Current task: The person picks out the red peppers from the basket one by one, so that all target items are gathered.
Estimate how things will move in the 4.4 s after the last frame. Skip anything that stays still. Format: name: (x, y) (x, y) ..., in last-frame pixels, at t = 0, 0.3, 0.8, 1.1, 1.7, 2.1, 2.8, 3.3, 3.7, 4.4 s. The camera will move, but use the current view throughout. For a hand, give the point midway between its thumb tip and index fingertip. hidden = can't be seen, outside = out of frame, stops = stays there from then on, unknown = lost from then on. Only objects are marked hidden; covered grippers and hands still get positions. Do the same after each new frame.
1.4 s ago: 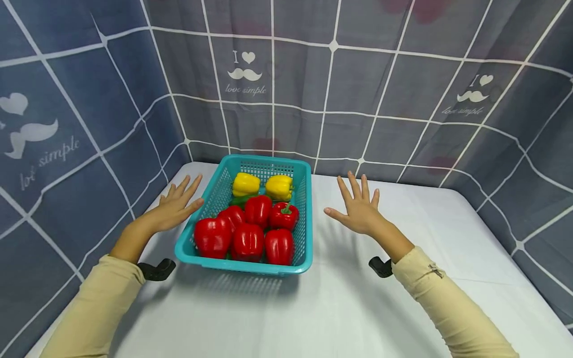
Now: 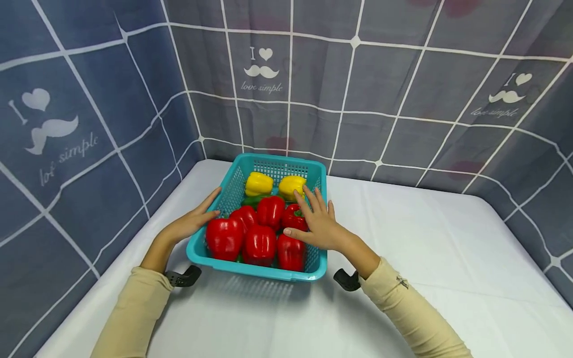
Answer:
right hand: (288, 211) (277, 217) (260, 230) (256, 236) (258, 239) stops

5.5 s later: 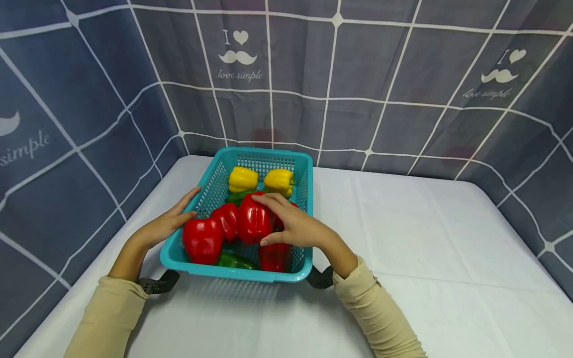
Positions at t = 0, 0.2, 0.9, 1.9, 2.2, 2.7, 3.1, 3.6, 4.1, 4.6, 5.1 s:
red bell pepper: (256, 219) (260, 216) (287, 201) (316, 185) (323, 182) (330, 182) (331, 185) (331, 186) (330, 190) (329, 193) (329, 197)
right hand: (252, 221) (257, 217) (285, 200) (315, 185) (323, 182) (330, 182) (331, 184) (329, 186) (328, 189) (326, 192) (326, 195)

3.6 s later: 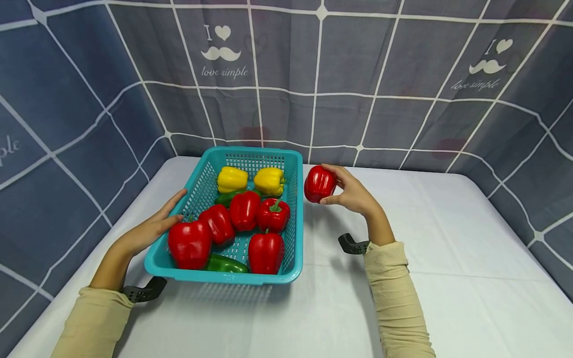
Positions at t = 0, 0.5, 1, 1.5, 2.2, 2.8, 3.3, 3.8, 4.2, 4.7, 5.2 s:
red bell pepper: (320, 184) (319, 188) (318, 191) (318, 195) (319, 199) stops
right hand: (319, 183) (318, 187) (316, 190) (316, 193) (316, 198) (318, 199) (318, 200) (319, 197) (318, 192) (308, 191) (288, 202)

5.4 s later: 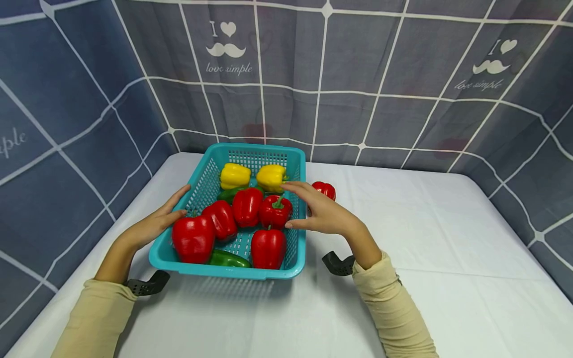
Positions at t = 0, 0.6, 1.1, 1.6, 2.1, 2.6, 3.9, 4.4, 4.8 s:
red bell pepper: (268, 249) (268, 249) (268, 249) (265, 248) (258, 247) (257, 248) (268, 226) (279, 215) (286, 208)
right hand: (281, 206) (262, 225) (259, 243) (260, 249) (252, 248) (249, 249) (263, 225) (275, 215) (283, 208)

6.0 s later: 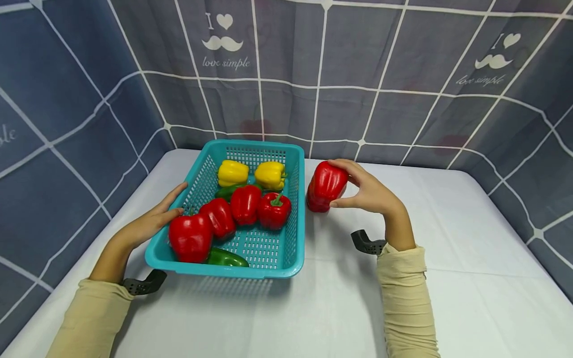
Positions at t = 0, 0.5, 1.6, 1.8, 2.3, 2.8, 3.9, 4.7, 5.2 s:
red bell pepper: (329, 183) (343, 182) (354, 190) (355, 191) (354, 196) (351, 199) stops
right hand: (329, 183) (343, 181) (355, 190) (355, 192) (353, 196) (350, 200) (351, 198) (353, 192) (347, 183)

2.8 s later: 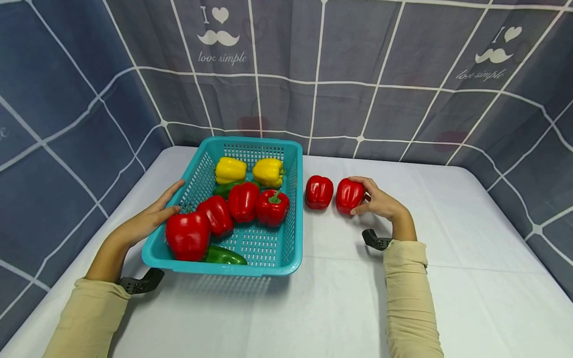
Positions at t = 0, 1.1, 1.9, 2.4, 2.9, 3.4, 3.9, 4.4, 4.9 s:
right hand: (349, 197) (350, 195) (352, 189) (345, 180) (329, 178) (301, 182) (258, 203) (255, 213) (259, 218)

